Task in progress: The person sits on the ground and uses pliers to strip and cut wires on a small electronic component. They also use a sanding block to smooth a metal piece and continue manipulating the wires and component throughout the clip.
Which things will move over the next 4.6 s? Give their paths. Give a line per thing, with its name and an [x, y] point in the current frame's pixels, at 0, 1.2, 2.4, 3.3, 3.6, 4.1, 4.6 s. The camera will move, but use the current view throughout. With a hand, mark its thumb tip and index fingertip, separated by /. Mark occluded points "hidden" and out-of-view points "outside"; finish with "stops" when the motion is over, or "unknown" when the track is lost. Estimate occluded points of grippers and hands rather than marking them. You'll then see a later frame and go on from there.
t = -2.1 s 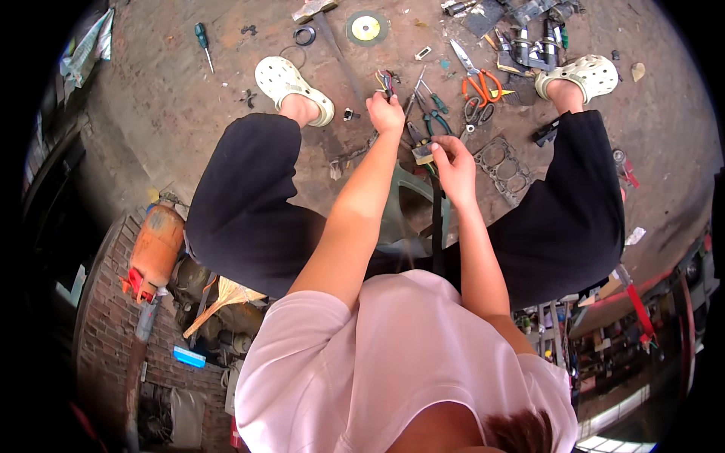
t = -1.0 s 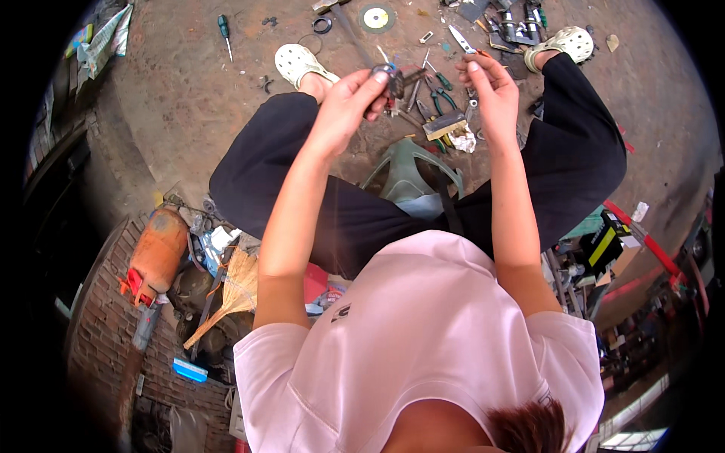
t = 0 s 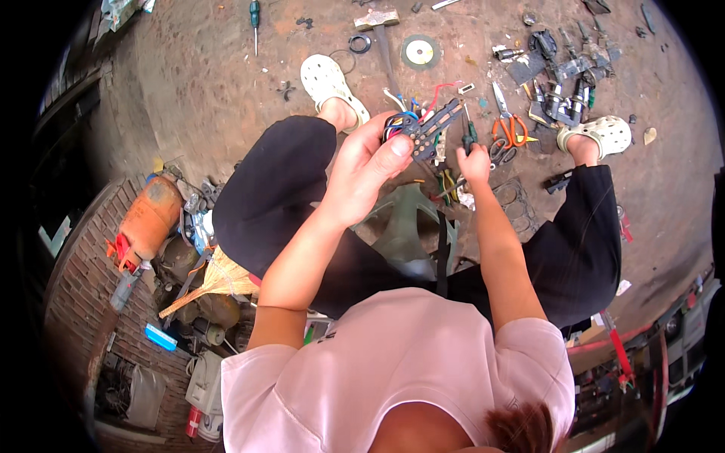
black switch component with wire harness: [421, 129] [456, 229] [491, 213] [481, 229] [487, 204] [479, 273] [450, 292]
green-handled long-nose pliers: [469, 134] [514, 285] [524, 269] [495, 297] [486, 310] [510, 286] [520, 320]
left hand: [400, 139]/[418, 136] [438, 238]/[443, 217] [480, 220]/[469, 213] [475, 253]/[485, 228] [480, 225]/[484, 210] [469, 281]/[476, 265] [457, 277]/[457, 285]
right hand: [460, 149]/[469, 151] [500, 293]/[503, 285] [509, 258]/[523, 259] [471, 309]/[481, 317] [477, 323]/[482, 331] [491, 265]/[500, 267] [539, 263]/[540, 283]

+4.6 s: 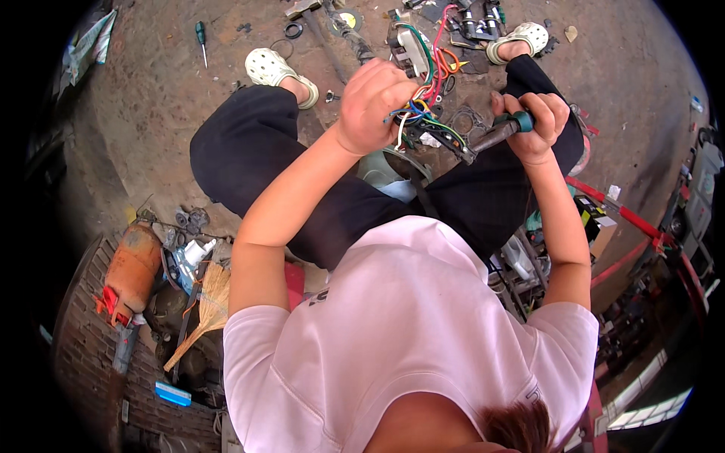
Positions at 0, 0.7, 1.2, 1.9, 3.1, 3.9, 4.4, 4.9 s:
black switch component with wire harness: [421, 111] [417, 51] [412, 47] [410, 47] [394, 22] [391, 43] [349, 43] [285, 43]
green-handled long-nose pliers: [507, 128] [470, 99] [468, 95] [458, 118] [460, 122] [460, 54] [413, 100] [414, 108]
left hand: [423, 102]/[421, 86] [425, 56]/[423, 74] [420, 52]/[416, 73] [400, 39]/[401, 72] [387, 23]/[399, 43] [393, 45]/[385, 62] [351, 36]/[354, 53] [281, 43]/[294, 51]
right hand: [498, 94]/[508, 102] [451, 124]/[462, 129] [452, 118]/[462, 123] [460, 143]/[476, 170] [465, 141]/[447, 156] [438, 75]/[446, 78] [403, 116]/[410, 111] [324, 67]/[338, 62]

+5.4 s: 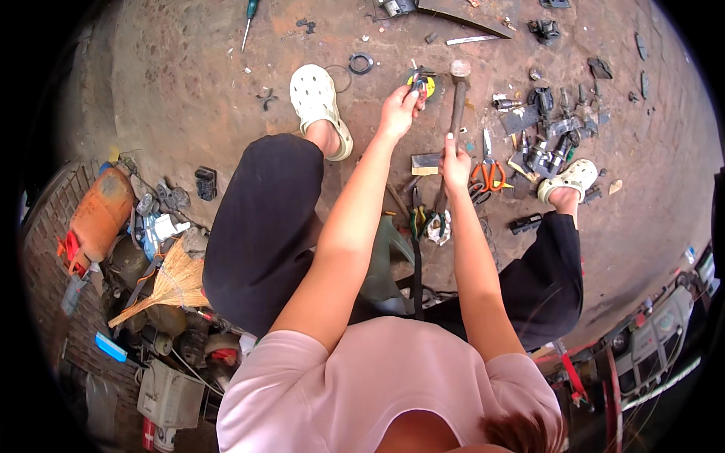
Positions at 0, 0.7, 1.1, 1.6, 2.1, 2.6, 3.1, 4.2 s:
black switch component with wire harness: [418, 82] [447, 89] [445, 93] [440, 99] [444, 95] stops
wooden-handled hammer: [458, 102] [489, 119] [509, 120] [479, 103] [465, 109] [528, 124] [555, 123] [506, 103]
left hand: [415, 91]/[422, 91] [448, 103]/[440, 103] [450, 113]/[430, 104] [427, 141]/[421, 140] [428, 137]/[423, 136] [437, 137]/[430, 132] [438, 139]/[432, 133] [432, 140]/[426, 133]
right hand: [448, 134]/[443, 156] [485, 157]/[469, 176] [488, 157]/[470, 171] [483, 138]/[467, 158] [465, 141]/[456, 163] [496, 157]/[478, 168] [523, 160]/[497, 171] [496, 147]/[480, 167]

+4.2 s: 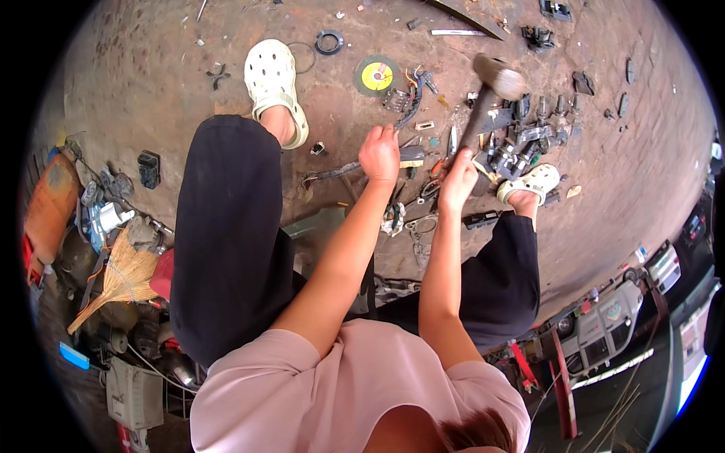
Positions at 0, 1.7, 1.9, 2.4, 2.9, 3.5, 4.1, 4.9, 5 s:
black switch component with wire harness: [418, 86] [415, 87] [413, 86] [406, 85] [430, 126] [441, 295] [457, 329] [466, 327] [468, 335]
wooden-handled hammer: [484, 105] [445, 119] [554, 165] [426, 148] [420, 190] stops
left hand: [396, 132]/[391, 125] [392, 136]/[386, 130] [391, 127]/[385, 123] [386, 126]/[375, 122] [391, 164]/[364, 167] [449, 303]/[445, 278] [467, 326]/[451, 317] [468, 327]/[453, 308] [468, 345]/[462, 317]
right hand: [467, 151]/[446, 169] [442, 160]/[427, 181] [508, 191]/[472, 183] [423, 179]/[410, 196] [474, 170]/[472, 158] [472, 315]/[468, 297] [469, 345]/[481, 328] [454, 354]/[481, 336] [452, 357]/[479, 345]

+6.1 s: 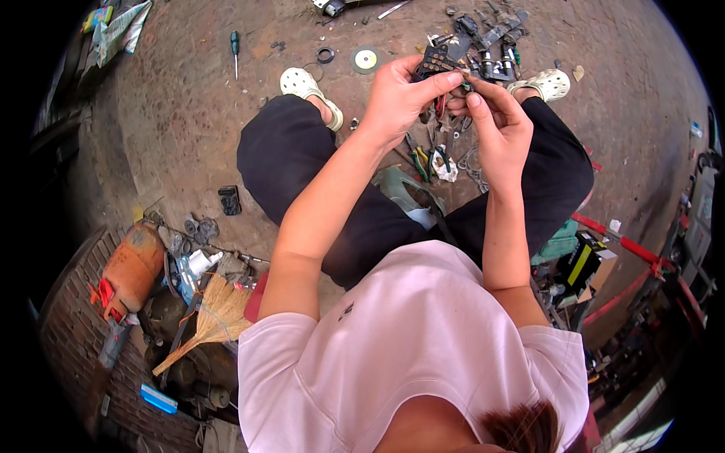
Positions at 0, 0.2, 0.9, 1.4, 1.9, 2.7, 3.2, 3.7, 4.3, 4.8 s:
black switch component with wire harness: [439, 68] [438, 66] [444, 71] [444, 73] [431, 65] [435, 66] [438, 78] [430, 81] [434, 72] [432, 72]
left hand: [456, 77]/[457, 74] [457, 74]/[457, 73] [459, 86]/[459, 75] [461, 84]/[461, 72] [447, 70]/[450, 73] [453, 79]/[455, 69] [452, 98]/[454, 81] [448, 96]/[449, 82] [450, 84]/[447, 74] [446, 81]/[443, 76]
right hand: [469, 98]/[468, 78] [471, 95]/[469, 77] [476, 92]/[480, 75] [476, 92]/[487, 74] [465, 91]/[475, 84] [466, 91]/[484, 89] [467, 103]/[488, 109] [464, 103]/[480, 94] [462, 92]/[467, 92] [472, 87]/[468, 99]

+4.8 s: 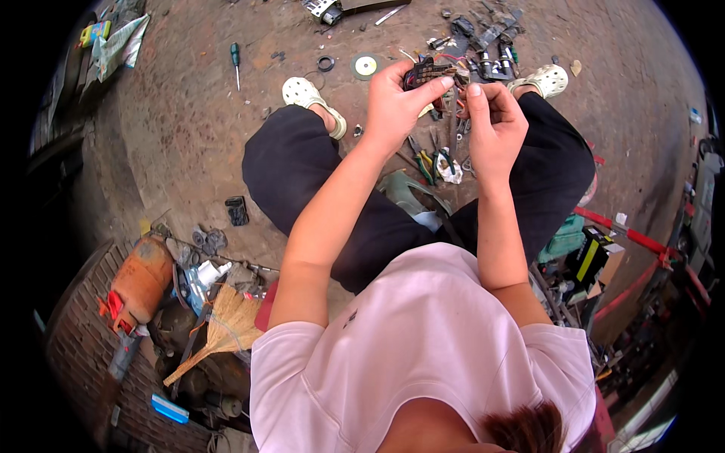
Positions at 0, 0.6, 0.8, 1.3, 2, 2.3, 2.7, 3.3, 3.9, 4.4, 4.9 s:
black switch component with wire harness: [431, 75] [364, 70] [364, 65] [384, 61] [385, 58] [380, 54] [381, 65] [342, 59] [377, 120] [448, 101] [456, 115]
green-handled long-nose pliers: [441, 157] [441, 157] [438, 153] [439, 153] [437, 136] [454, 80] [472, 135] [437, 51] [450, 102] [513, 207] [526, 207]
crumpled white rag: [447, 166] [447, 166] [447, 166] [447, 166] [429, 167] [417, 145] stops
left hand: [445, 83]/[442, 79] [380, 64]/[371, 72] [376, 60]/[370, 69] [398, 59]/[387, 61] [401, 57]/[396, 62] [394, 52]/[393, 55] [395, 58]/[397, 64] [352, 58]/[352, 66] [375, 73]/[371, 89] [464, 119]/[457, 117] [473, 136]/[465, 129]
right hand: [470, 87]/[468, 100] [434, 152]/[442, 154] [428, 170]/[439, 169] [430, 176]/[437, 174] [429, 148]/[435, 155] [446, 117]/[449, 122] [473, 134]/[470, 149] [455, 98]/[461, 103] [454, 119]/[448, 114] [507, 215]/[507, 211] [531, 215]/[539, 210]

